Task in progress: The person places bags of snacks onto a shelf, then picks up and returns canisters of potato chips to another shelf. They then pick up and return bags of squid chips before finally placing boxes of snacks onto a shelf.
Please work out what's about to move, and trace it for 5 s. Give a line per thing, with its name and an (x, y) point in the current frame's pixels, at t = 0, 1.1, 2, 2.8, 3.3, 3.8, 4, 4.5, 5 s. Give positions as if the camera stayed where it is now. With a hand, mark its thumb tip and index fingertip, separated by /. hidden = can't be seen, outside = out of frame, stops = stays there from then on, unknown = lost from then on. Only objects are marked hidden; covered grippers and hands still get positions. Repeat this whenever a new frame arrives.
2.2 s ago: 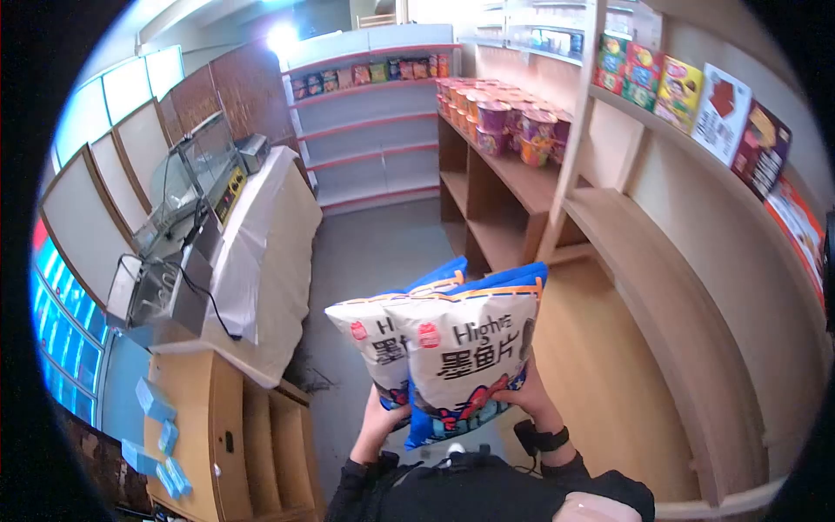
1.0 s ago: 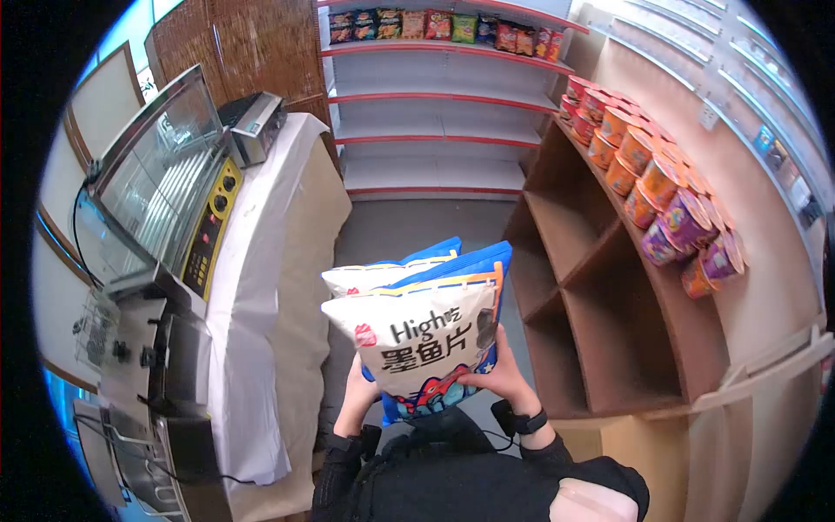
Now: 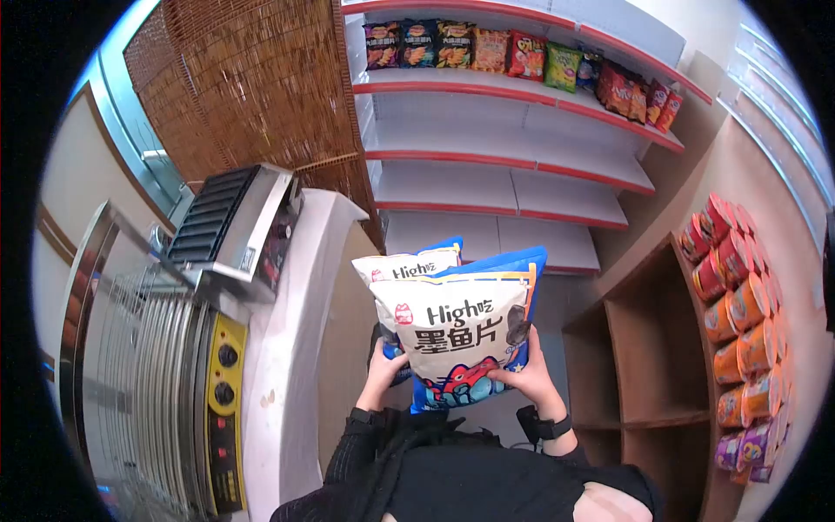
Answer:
blue and white squid chip bag: (402, 271) (421, 135) hidden hidden hidden hidden hidden hidden hidden
blue and white squid chip bag: (459, 337) (494, 182) (459, 152) (423, 133) (419, 139) (407, 142) (403, 143) (396, 129) hidden
left hand: (412, 352)/(395, 336) (414, 142)/(412, 144) (373, 130)/(373, 132) (392, 130)/(393, 132) (401, 133)/(403, 135) (382, 122)/(378, 124) (385, 121)/(379, 122) (404, 138)/(390, 132) (478, 168)/(485, 161)
right hand: (489, 376)/(515, 320) (512, 202)/(529, 186) (465, 163)/(484, 160) (427, 134)/(444, 129) (418, 139)/(442, 129) (450, 166)/(469, 157) (466, 178)/(486, 170) (496, 195)/(516, 191) (473, 196)/(482, 199)

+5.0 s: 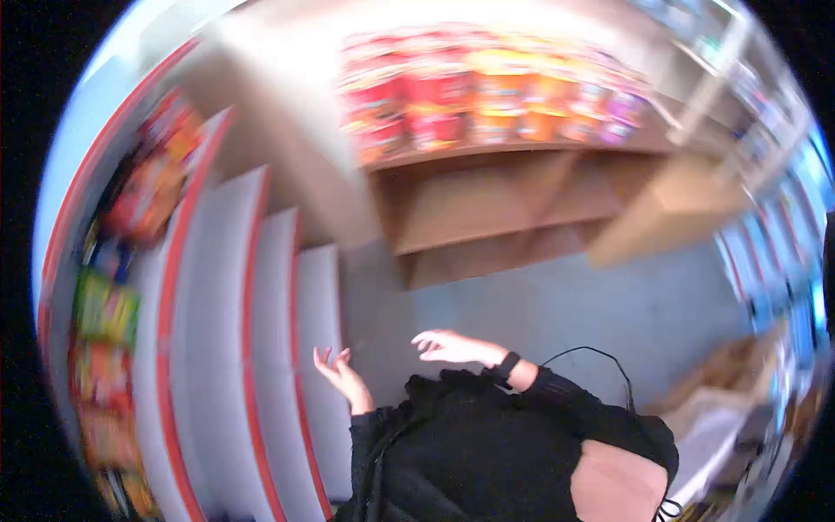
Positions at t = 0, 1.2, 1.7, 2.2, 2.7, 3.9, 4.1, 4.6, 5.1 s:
left hand: (338, 360)/(317, 350) (625, 293)/(628, 295) (694, 335)/(694, 337) (707, 294)/(707, 294) (753, 267)/(754, 268) (761, 156)/(759, 151) (753, 147)/(748, 140) (753, 143)/(749, 134) (747, 140)/(742, 130)
right hand: (423, 358)/(415, 344) (635, 336)/(633, 329) (707, 374)/(708, 370) (731, 325)/(730, 321) (757, 297)/(756, 295) (769, 243)/(767, 241) (769, 229)/(768, 227) (763, 210)/(760, 208) (760, 193)/(757, 191)

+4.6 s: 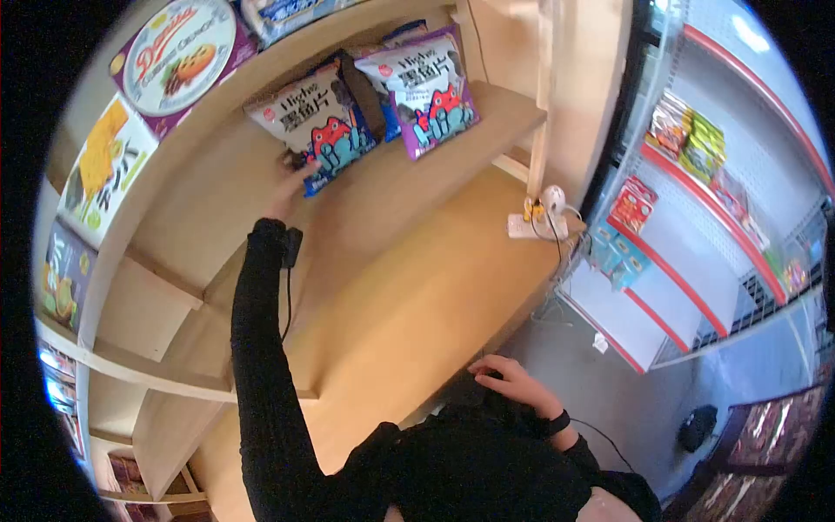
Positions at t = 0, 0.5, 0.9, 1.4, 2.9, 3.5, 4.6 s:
blue and white squid chip bag: (317, 127) (316, 130) (267, 227) (293, 503) outside outside hidden
left hand: (317, 163)/(298, 147) (323, 158)/(303, 146) (266, 273)/(262, 265) outside outside outside unknown
right hand: (479, 379)/(473, 369) (487, 273)/(478, 268) (434, 335)/(423, 337) (311, 484)/(311, 484) outside outside outside

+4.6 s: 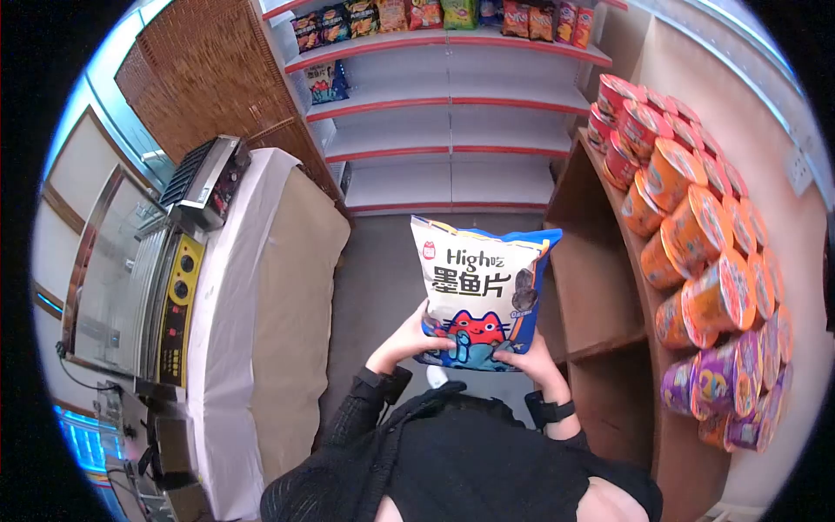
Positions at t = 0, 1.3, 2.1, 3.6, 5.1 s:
blue and white squid chip bag: (479, 295) (331, 146) (327, 91) (319, 95) hidden
left hand: (454, 347)/(448, 299) (330, 171)/(326, 172) (332, 146)/(334, 146) (344, 143)/(348, 144) (378, 406)/(387, 416)
right hand: (492, 357)/(506, 323) (348, 149)/(357, 142) (338, 101)/(348, 94) (341, 125)/(348, 125) (338, 426)/(346, 432)

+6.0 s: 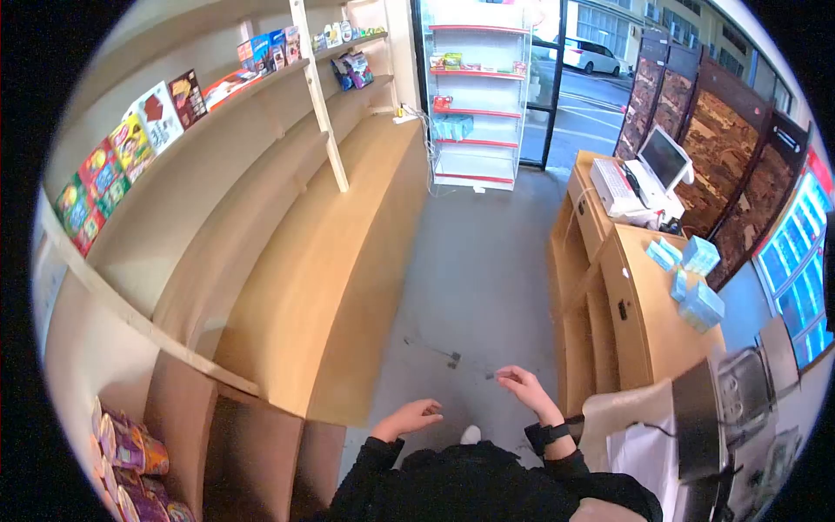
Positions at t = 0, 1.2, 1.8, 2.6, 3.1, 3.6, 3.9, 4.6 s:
purple and white squid chip bag: (359, 69) (359, 69) (359, 69) (359, 69) (359, 69) (358, 69) (360, 71) (385, 81)
left hand: (440, 419)/(438, 410) (439, 204)/(440, 204) (431, 150)/(431, 152) (398, 93)/(397, 91) (376, 91)/(374, 87) (363, 70)/(347, 71) (365, 72)/(348, 76) (351, 81)/(333, 83)
right hand: (500, 382)/(497, 375) (474, 185)/(472, 185) (441, 141)/(439, 143) (418, 119)/(417, 120) (392, 87)/(390, 86) (371, 78)/(369, 74) (375, 78)/(368, 73) (403, 85)/(394, 85)

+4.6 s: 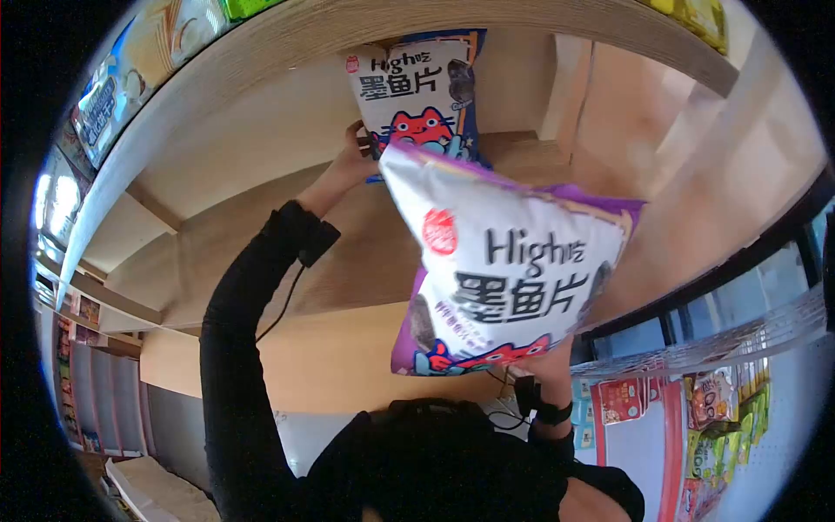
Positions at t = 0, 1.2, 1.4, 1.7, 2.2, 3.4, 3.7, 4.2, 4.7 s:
purple and white squid chip bag: (502, 274) (517, 288) (515, 288) (487, 279) (414, 372) (186, 377) (144, 366) (117, 367) (106, 371)
blue and white squid chip bag: (420, 102) (310, 225) (313, 253) (338, 347) (380, 416) (189, 414) (161, 409) (131, 409) (122, 402)
left hand: (399, 161)/(366, 122) (306, 312)/(286, 248) (285, 386)/(262, 332) (368, 396)/(363, 370) (418, 397)/(401, 394) (232, 392)/(229, 396) (181, 405)/(182, 418) (142, 406)/(145, 421) (133, 393)/(138, 403)
right hand: (502, 364)/(538, 303) (501, 379)/(540, 330) (480, 401)/(509, 334) (518, 355)/(521, 292) (474, 354)/(424, 315) (208, 364)/(195, 341) (160, 364)/(153, 340) (123, 363)/(119, 347) (111, 365)/(112, 354)

